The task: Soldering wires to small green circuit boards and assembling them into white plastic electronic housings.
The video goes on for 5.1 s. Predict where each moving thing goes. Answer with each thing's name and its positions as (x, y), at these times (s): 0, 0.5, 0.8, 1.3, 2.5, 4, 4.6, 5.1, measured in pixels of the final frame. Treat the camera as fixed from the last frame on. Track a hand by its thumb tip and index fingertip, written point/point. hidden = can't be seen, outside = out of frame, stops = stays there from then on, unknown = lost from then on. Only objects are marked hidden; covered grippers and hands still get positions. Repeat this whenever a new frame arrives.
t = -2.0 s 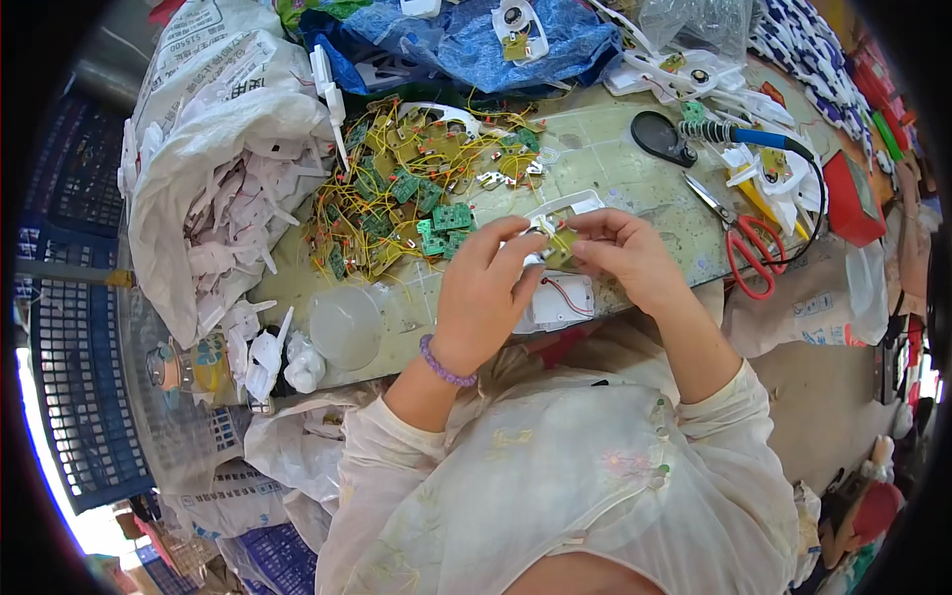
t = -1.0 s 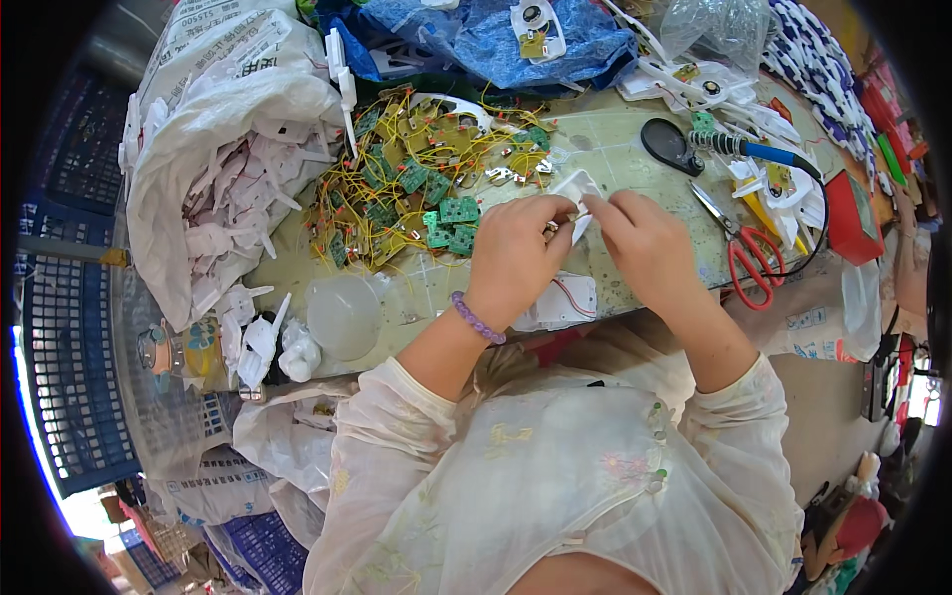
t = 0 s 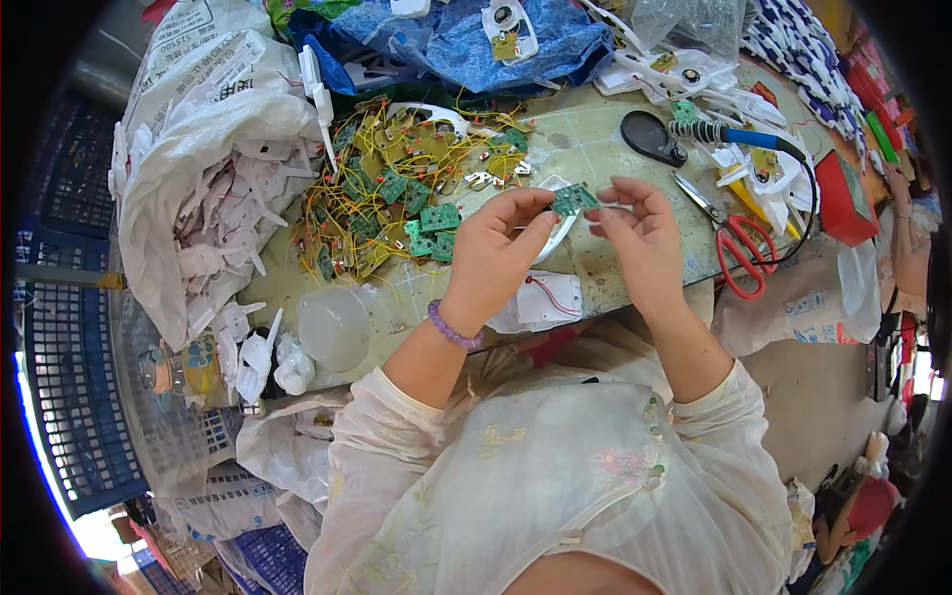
white plastic frame with round speaker: (533, 229) (537, 231) (538, 222) (540, 203) stops
small green circuit board: (573, 201) (595, 198) (575, 215) (564, 252) stops
white plastic battery housing with red wires: (538, 300) (538, 300) (538, 300) (557, 304) (543, 304) (523, 306) (521, 304) (514, 302)
left hand: (550, 220)/(551, 199) (544, 254)/(524, 220) (548, 251)/(525, 204) (550, 314)/(567, 307) (544, 296)/(546, 287) (515, 297)/(516, 281) (518, 297)/(520, 285) (527, 261)/(523, 258)
right hand: (609, 208)/(617, 178) (598, 214)/(608, 187) (592, 214)/(583, 187) (577, 247)/(560, 234) (570, 292)/(572, 284) (565, 297)/(575, 292) (562, 295)/(573, 292) (551, 342)/(547, 323)

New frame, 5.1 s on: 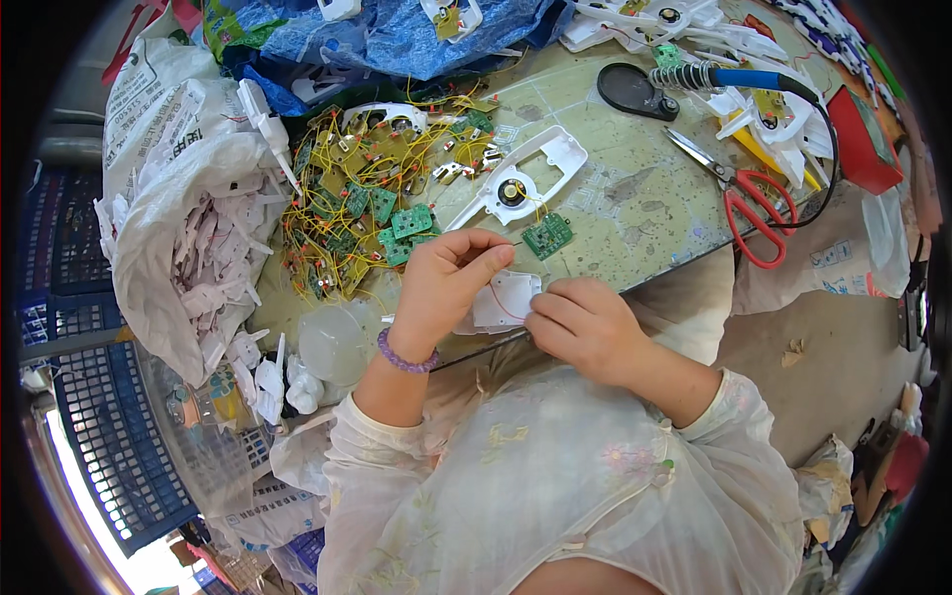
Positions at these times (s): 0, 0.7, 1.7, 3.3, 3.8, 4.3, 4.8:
white plastic battery housing with red wires: (498, 302) (520, 305) stops
blue-handled soldering iron: (714, 77) (714, 77) (827, 161) (641, 304) (635, 302) (631, 309) (642, 309)
left hand: (508, 253)/(506, 249) (524, 264)/(519, 252) (531, 267)/(529, 253) stops
right hand: (548, 336)/(539, 318) (555, 243)/(551, 210) (877, 203)/(863, 189) (678, 338)/(675, 322) (670, 336)/(668, 322) (657, 347)/(656, 331) (669, 353)/(669, 333)

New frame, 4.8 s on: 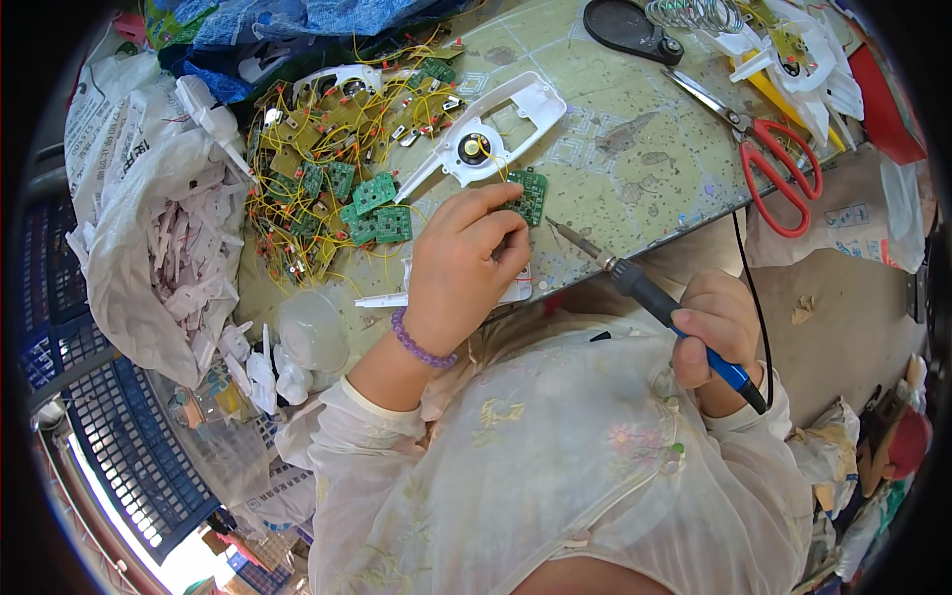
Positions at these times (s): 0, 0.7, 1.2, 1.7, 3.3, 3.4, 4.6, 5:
blue-handled soldering iron: (643, 289) (683, 268) (681, 268) (662, 271) (647, 269) (646, 269) (639, 280) (720, 240)
left hand: (515, 232)/(516, 222) (474, 288)/(504, 272) (505, 250)/(506, 238) (516, 232)/(514, 222) stops
right hand: (675, 337)/(676, 316) (738, 314)/(728, 283) (733, 306)/(726, 280) (710, 303)/(704, 283) (694, 294)/(687, 278) (694, 295)/(687, 278) (677, 318)/(677, 299) (756, 305)/(757, 275)

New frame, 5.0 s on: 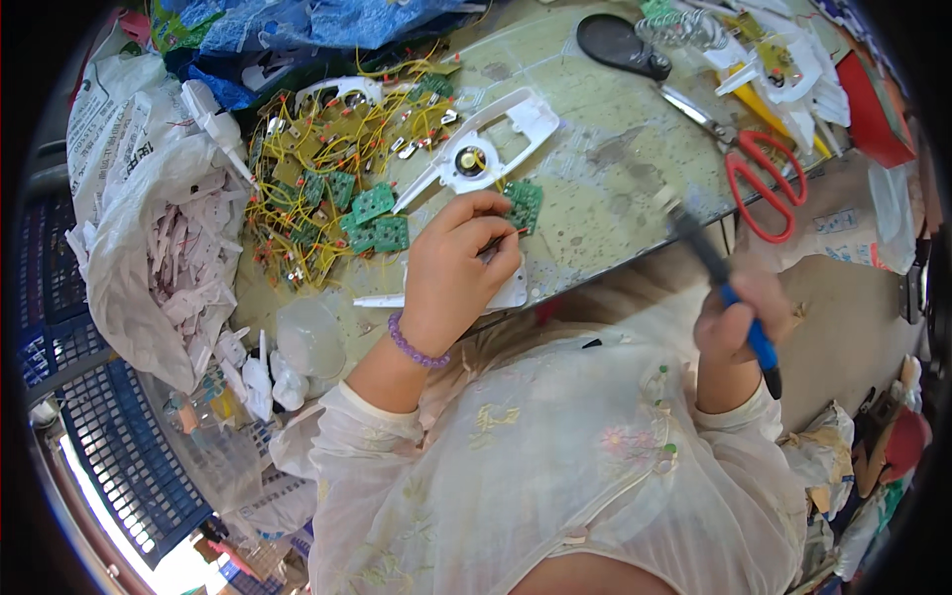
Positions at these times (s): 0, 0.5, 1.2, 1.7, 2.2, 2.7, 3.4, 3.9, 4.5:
white plastic frame with round speaker: (470, 161) (470, 161) (484, 152) (515, 127) (451, 150) (421, 243) (424, 302) (400, 278) (346, 425)
small green circuit board: (521, 205) (522, 204) (523, 200) (531, 186) (456, 220) (427, 289) hidden hidden hidden
white plastic battery housing with red wires: (501, 290) (501, 290) (501, 290) (501, 290) (438, 292) (428, 287) (384, 259) (355, 273) (380, 418)
blue-handled soldering iron: (699, 245) (810, 70) (713, 36) stops
left hand: (510, 237)/(505, 230) (511, 236)/(507, 228) (524, 234)/(517, 225) (524, 203)/(503, 199) (449, 221)/(443, 205) (425, 290)/(428, 271) (422, 339)/(357, 290) (421, 315)/(322, 291) (297, 431)/(297, 437)
right hand: (736, 307)/(737, 278) (867, 73)/(848, 71) (521, 118)/(501, 101) (555, 122)/(561, 122) (504, 173)/(500, 166) (472, 269)/(463, 257) (485, 277)/(422, 267) (530, 199)/(479, 159) (569, 228)/(541, 201)

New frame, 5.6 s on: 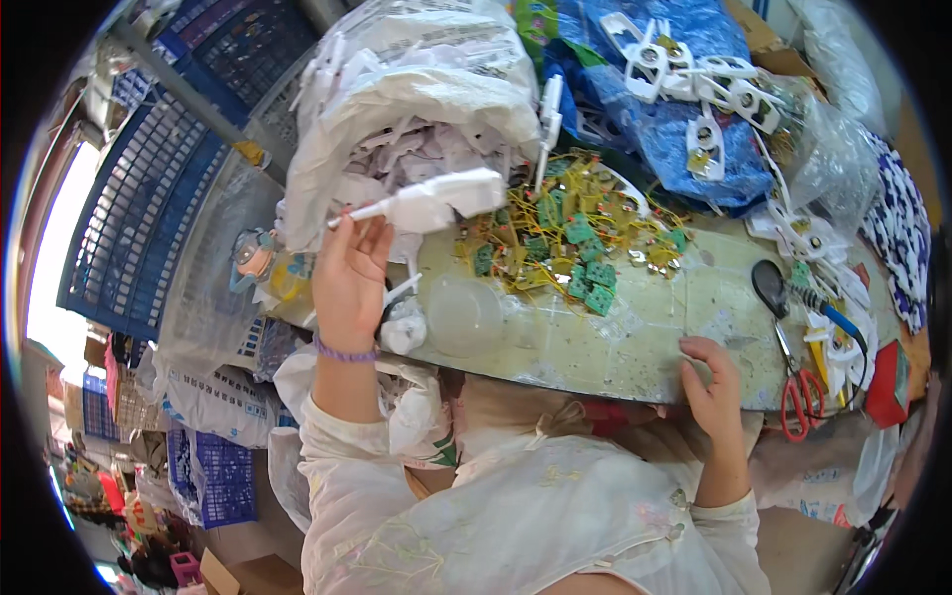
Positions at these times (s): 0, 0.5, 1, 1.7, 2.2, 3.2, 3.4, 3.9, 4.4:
white plastic battery housing with red wires: (439, 199) (616, 354) (610, 372) (608, 370) (614, 365) (609, 360) (609, 360) (624, 368) (641, 368)
white plastic frame with round speaker: (705, 134) (705, 134) (705, 134) (685, 203) (668, 320) (664, 296) stops
small green circuit board: (701, 162) (701, 162) (701, 162) (696, 234) (693, 349) (692, 340) (684, 329) (683, 337) (680, 338)
left hand: (341, 222)/(349, 212) (561, 323)/(566, 307) (608, 371)/(613, 328) (600, 374)/(605, 344) (618, 346)/(628, 323) (650, 299)/(660, 282) (640, 278)/(649, 265) (625, 368)/(618, 342) (640, 357)/(649, 331)
right hand: (685, 366)/(684, 349) (647, 341)/(635, 333) (628, 325)/(632, 303) (723, 223)/(723, 218) (699, 350)/(712, 337) (691, 322)/(691, 305) (685, 331)/(699, 305) (678, 353)/(697, 324) (688, 354)/(692, 324)

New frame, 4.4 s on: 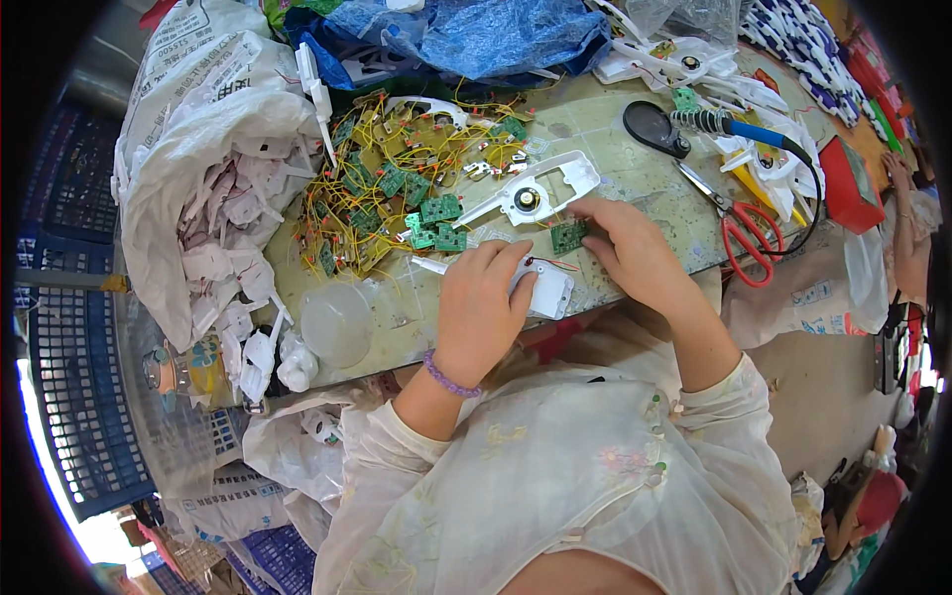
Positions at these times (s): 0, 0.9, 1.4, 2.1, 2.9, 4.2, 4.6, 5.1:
blue-handled soldering iron: (727, 126) (727, 126) (727, 126) (727, 126) (727, 126) (624, 310) (621, 309) hidden
left hand: (530, 276)/(526, 245) (545, 271)/(549, 255) (542, 260)/(539, 253) (540, 257)/(540, 245) stops
right hand: (589, 246)/(576, 213) (578, 285)/(582, 273) (574, 252)/(585, 223) (575, 245)/(577, 212) (700, 180)/(731, 168) (644, 352)/(654, 334) (640, 351)/(651, 336) unknown

